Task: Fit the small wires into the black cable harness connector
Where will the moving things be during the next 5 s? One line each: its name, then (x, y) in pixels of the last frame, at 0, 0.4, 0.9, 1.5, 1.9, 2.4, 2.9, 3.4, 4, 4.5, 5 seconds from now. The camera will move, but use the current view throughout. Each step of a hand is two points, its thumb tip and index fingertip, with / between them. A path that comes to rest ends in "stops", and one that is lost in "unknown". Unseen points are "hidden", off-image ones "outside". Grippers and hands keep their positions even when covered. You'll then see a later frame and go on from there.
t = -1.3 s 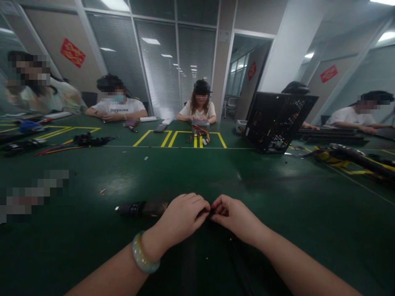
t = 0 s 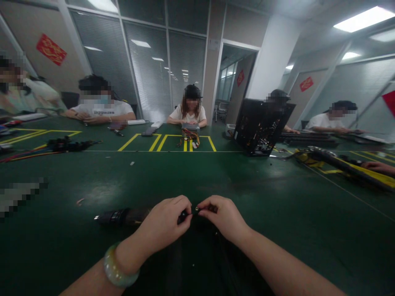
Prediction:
black cylindrical electric screwdriver with connector end: (141, 216) (139, 215) (138, 213) (118, 235) (123, 235) (125, 235) (126, 228) (139, 227) stops
black cable with small wire terminals: (221, 251) (220, 248) (222, 245) (220, 249) (216, 251) (223, 260) (227, 263) (220, 240) (213, 253) (208, 247) (209, 246)
left hand: (188, 217)/(190, 214) (190, 220)/(190, 212) (187, 221)/(187, 214) (190, 220)/(188, 218) (193, 217)/(192, 220) (186, 212)/(187, 213) (188, 225)/(183, 223) (198, 216)/(193, 215) (195, 219)/(194, 223) (195, 215)/(193, 220) (193, 218)/(195, 220)
right hand: (201, 214)/(198, 209) (202, 212)/(200, 210) (203, 211)/(201, 208) (198, 222)/(195, 209) (197, 227)/(197, 225) (202, 246)/(207, 252) (206, 252)/(211, 255) (203, 208)/(205, 210) (205, 223)/(207, 225) (202, 216)/(203, 218) (202, 213)/(202, 216)

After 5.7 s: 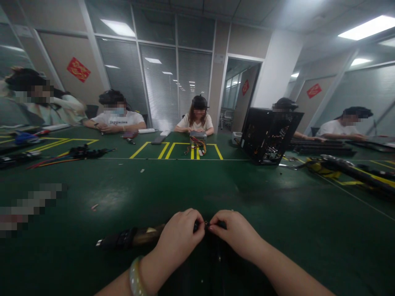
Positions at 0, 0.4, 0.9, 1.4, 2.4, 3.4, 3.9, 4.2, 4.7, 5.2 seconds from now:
black cable with small wire terminals: (219, 257) (217, 263) (216, 266) (216, 260) (221, 259) (224, 255) (224, 254) (226, 259) stops
left hand: (200, 225)/(201, 226) (200, 227)/(201, 228) (201, 230)/(202, 232) (199, 229)/(201, 230) (199, 235)/(199, 229) (203, 229)/(203, 224) (202, 232)/(204, 226) (200, 232)/(204, 228) stops
right hand: (212, 228)/(210, 230) (212, 233)/(211, 232) (211, 234)/(212, 234) (208, 230)/(206, 232) (210, 233)/(207, 234) (213, 229)/(212, 229) (212, 228)/(210, 229) (214, 233)/(210, 233) (215, 234)/(209, 227) (214, 236)/(201, 231)

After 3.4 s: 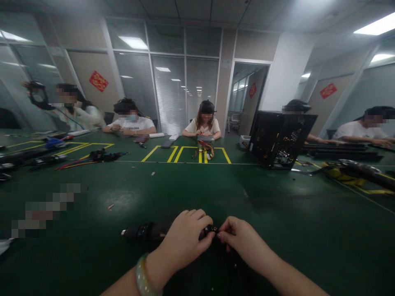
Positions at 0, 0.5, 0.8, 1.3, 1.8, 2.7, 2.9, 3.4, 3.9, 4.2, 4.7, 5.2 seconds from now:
black cable with small wire terminals: (234, 263) (234, 262) (236, 267) (237, 271) (236, 270) (235, 266) stops
right hand: (222, 235)/(221, 234) (221, 233)/(219, 235) (223, 239)/(219, 239) (225, 240)/(218, 233) (223, 243)/(210, 236) (221, 238)/(214, 234) (220, 233)/(214, 231) (220, 233)/(217, 230) (223, 236)/(219, 234) (223, 238)/(218, 237) (221, 233)/(220, 228) (221, 236)/(221, 230)

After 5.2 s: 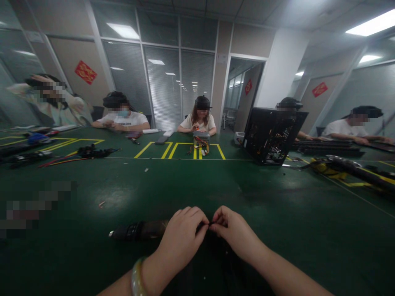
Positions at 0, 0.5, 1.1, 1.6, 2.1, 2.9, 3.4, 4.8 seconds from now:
right hand: (214, 228)/(214, 223) (214, 228)/(214, 233) (213, 229)/(214, 234) (213, 230)/(213, 234) (213, 230)/(213, 234) (214, 228)/(213, 229) stops

